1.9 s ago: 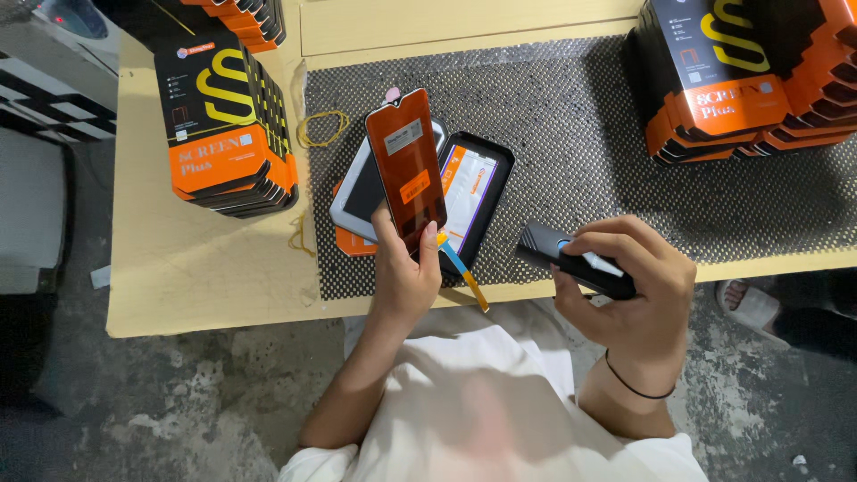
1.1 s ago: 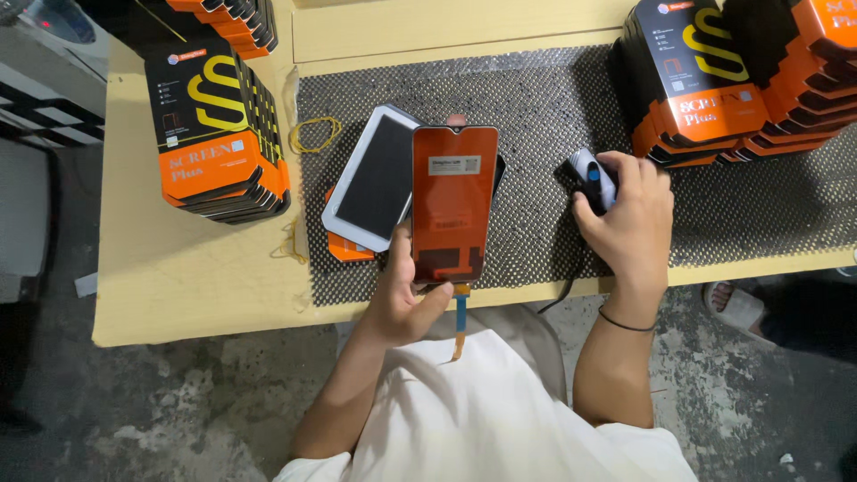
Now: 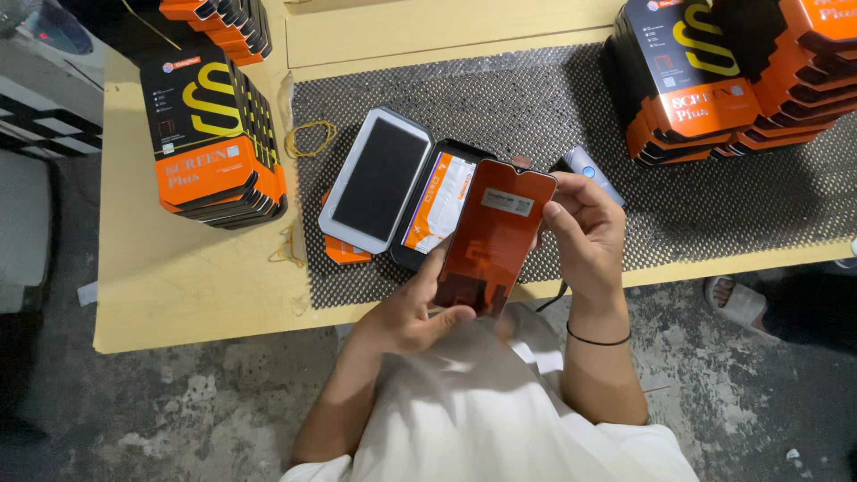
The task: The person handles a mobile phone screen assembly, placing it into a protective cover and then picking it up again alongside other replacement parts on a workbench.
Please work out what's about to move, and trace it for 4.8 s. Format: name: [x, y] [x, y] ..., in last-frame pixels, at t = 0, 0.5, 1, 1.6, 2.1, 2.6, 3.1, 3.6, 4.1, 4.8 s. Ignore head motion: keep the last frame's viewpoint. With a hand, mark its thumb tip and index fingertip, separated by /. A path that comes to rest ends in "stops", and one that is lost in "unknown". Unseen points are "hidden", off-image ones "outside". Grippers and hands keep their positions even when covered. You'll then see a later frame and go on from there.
phone screen with orange back: [494, 238] [514, 299] [491, 173] [455, 207] hidden hidden hidden hidden hidden hidden
black hinged screen case: [414, 197] [414, 197] [414, 197] [418, 192] [452, 199] [460, 197] [510, 183] [491, 186] [471, 205] [465, 247]
orange Screen Plus sleeve: [343, 249] [343, 249] [343, 249] [343, 249] [343, 249] [343, 249] [357, 227] [394, 250] [398, 252] [438, 309]
left hand: [475, 320]/[471, 231] [453, 323]/[491, 270] [386, 258]/[401, 236] [351, 213]/[335, 195] [472, 269]/[481, 234] [478, 261]/[461, 225] [406, 249]/[358, 206] [420, 287]/[378, 194] [429, 286]/[389, 196] [389, 235]/[423, 199]
right hand: [548, 204]/[540, 178] [593, 252]/[523, 222] [512, 146]/[520, 115] [468, 187]/[479, 150] [497, 151]/[503, 134] [485, 171]/[506, 143] [568, 169]/[585, 130] [552, 182]/[575, 140] [529, 197]/[546, 151] [507, 206]/[510, 162]

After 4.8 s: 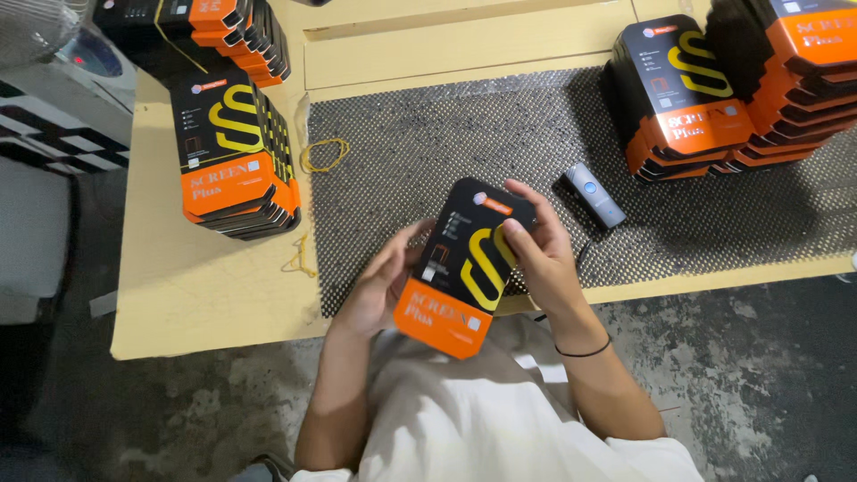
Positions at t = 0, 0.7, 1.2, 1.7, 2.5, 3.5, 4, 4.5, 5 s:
black hinged screen case: [469, 261] [474, 185] [680, 71] [687, 68] stops
orange Screen Plus sleeve: [442, 319] [521, 238] [688, 122] [712, 121] stops
black hinged screen case: [220, 127] [220, 127] [220, 127] [224, 130] [220, 132] [224, 142] [228, 145] [229, 142] [219, 145]
orange Screen Plus sleeve: [226, 185] [226, 185] [226, 185] [234, 183] [218, 187] [221, 202] [219, 209] [219, 205] [212, 209]
yellow rubber band: [224, 157] [224, 157] [224, 157] [224, 157] [228, 159] [224, 116] [211, 92] hidden hidden
stack of black and orange screen cases: [261, 205] [261, 205] [261, 205] [261, 205] [267, 141] [260, 162] [262, 164] [262, 163] [247, 158]
left hand: [396, 248]/[428, 215] [428, 257]/[436, 216] [357, 257]/[370, 232] [303, 183]/[211, 176] [278, 190]/[204, 179] [274, 210]/[206, 192] [271, 218]/[206, 195] [268, 217]/[202, 192] [240, 194]/[196, 203]
right hand: [509, 222]/[512, 180] [479, 256]/[499, 182] [649, 114]/[688, 79] [622, 147]/[640, 133] [276, 178]/[274, 161] [280, 88]/[292, 99] [240, 83]/[254, 93] [298, 90]/[281, 97] [294, 130]/[299, 135]

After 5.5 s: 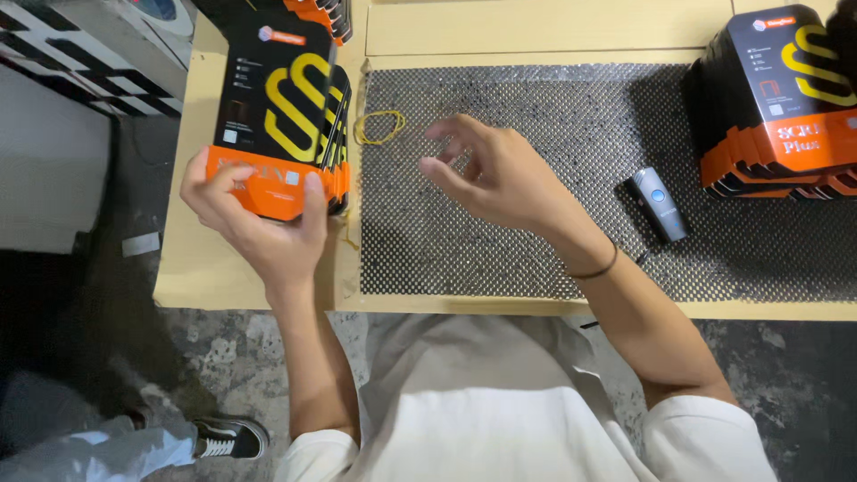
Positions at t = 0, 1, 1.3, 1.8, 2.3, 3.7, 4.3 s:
black hinged screen case: [276, 107] [583, 217] [555, 218] [554, 207] [506, 209] [507, 199] [507, 199]
orange Screen Plus sleeve: [264, 183] [403, 202] stops
phone screen with orange back: hidden hidden hidden hidden [510, 222] [560, 244] [532, 218]
clear printed protective film: hidden hidden hidden hidden [510, 222] [560, 244] [581, 258]
left hand: [317, 170]/[251, 173] [559, 315]/[502, 206] [541, 276]/[495, 212] [522, 253]/[490, 209] [519, 296]/[488, 226] [543, 307]/[536, 274] [515, 291]/[503, 258]
right hand: [430, 177]/[428, 142] [567, 201]/[583, 167] [566, 211]/[578, 186] [542, 246]/[581, 186] [530, 210]/[556, 177] [616, 205]/[618, 208] [666, 227]/[664, 224]

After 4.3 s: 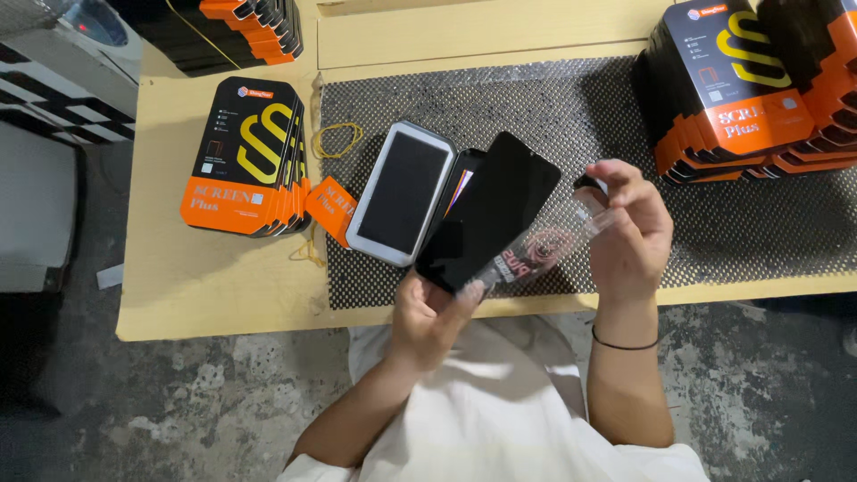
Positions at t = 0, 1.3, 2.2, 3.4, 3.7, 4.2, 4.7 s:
phone screen with orange back: [487, 214] [494, 233] [485, 231] [451, 210] [511, 270] [520, 272] [536, 269]
clear printed protective film: [538, 250] [536, 270] [531, 266] [518, 249] [515, 263] [519, 232] [531, 229]
left hand: [476, 289]/[463, 256] [483, 327]/[474, 255] [485, 325]/[479, 267] [450, 278]/[427, 226] [466, 286]/[478, 281] [466, 248]/[466, 264] [484, 239]/[486, 259]
right hand: [615, 213]/[614, 210] [603, 208]/[607, 205] [596, 209]/[599, 206] [585, 219]/[586, 221] [586, 218]/[590, 221] [590, 202]/[589, 211] [606, 195]/[603, 203]

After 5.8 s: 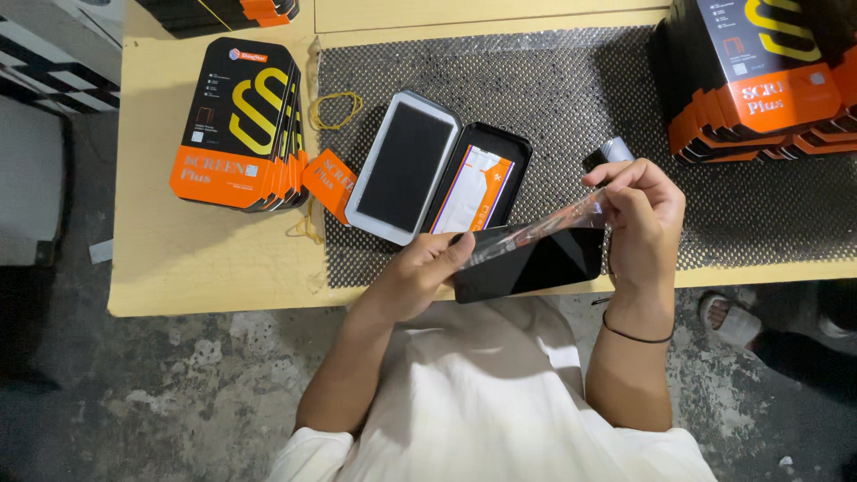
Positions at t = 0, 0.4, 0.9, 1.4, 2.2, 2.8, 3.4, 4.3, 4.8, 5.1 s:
phone screen with orange back: [528, 261] [522, 238] [509, 217] [507, 204] [531, 249] [530, 208] [525, 180] [508, 181] [522, 179] [520, 179]
clear printed protective film: [536, 230] [527, 243] [509, 217] [507, 204] [531, 249] hidden hidden hidden hidden hidden
left hand: [459, 236]/[470, 268] [460, 239]/[484, 228] [433, 233]/[462, 218] [436, 229]/[467, 223] [442, 234]/[473, 235] [495, 260]/[496, 227] [507, 267]/[511, 280] [499, 258]/[497, 271] [497, 275]/[502, 278] [497, 339]/[493, 308]
right hand: [612, 188]/[611, 197] [630, 210]/[624, 219] [662, 173]/[659, 178] [467, 255]/[464, 249] [602, 247]/[594, 224] [513, 215]/[518, 220] [526, 178]/[522, 177] [494, 209]/[499, 189] [511, 196]/[517, 186] [518, 194]/[510, 185]

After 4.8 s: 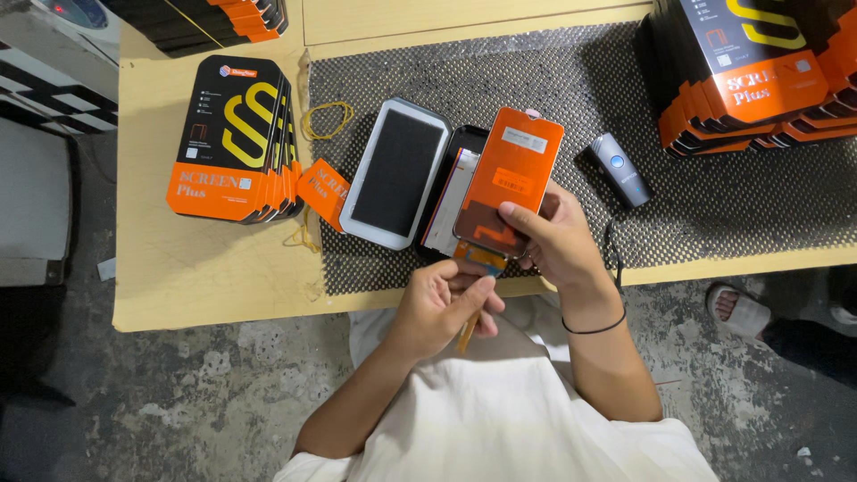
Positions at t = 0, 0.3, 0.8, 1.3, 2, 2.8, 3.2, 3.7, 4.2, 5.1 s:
grey handheld barcode scanner: [620, 169] [620, 169] [620, 169] [620, 169] [620, 169] [620, 169] [620, 169] [620, 169] [610, 173] [575, 260]
phone screen with orange back: [510, 183] [508, 183] [500, 187] [502, 186] [474, 223] [462, 259] [457, 249] [488, 232] [403, 193] [412, 184]
left hand: [490, 280]/[495, 283] [490, 344]/[486, 314] [510, 370]/[517, 348] [516, 359]/[525, 346] [496, 297]/[519, 295] [486, 306]/[486, 286] [490, 315]/[490, 291] [453, 264]/[470, 219] [420, 235]/[406, 193] [452, 235]/[400, 187]
right hand: [500, 201]/[506, 190] [507, 199]/[499, 189] [503, 198]/[502, 195] [505, 195]/[499, 188] [495, 231]/[472, 236] [495, 254]/[459, 295] [498, 253]/[460, 277] [508, 266]/[503, 278] [586, 182]/[613, 153] [557, 265]/[564, 249]

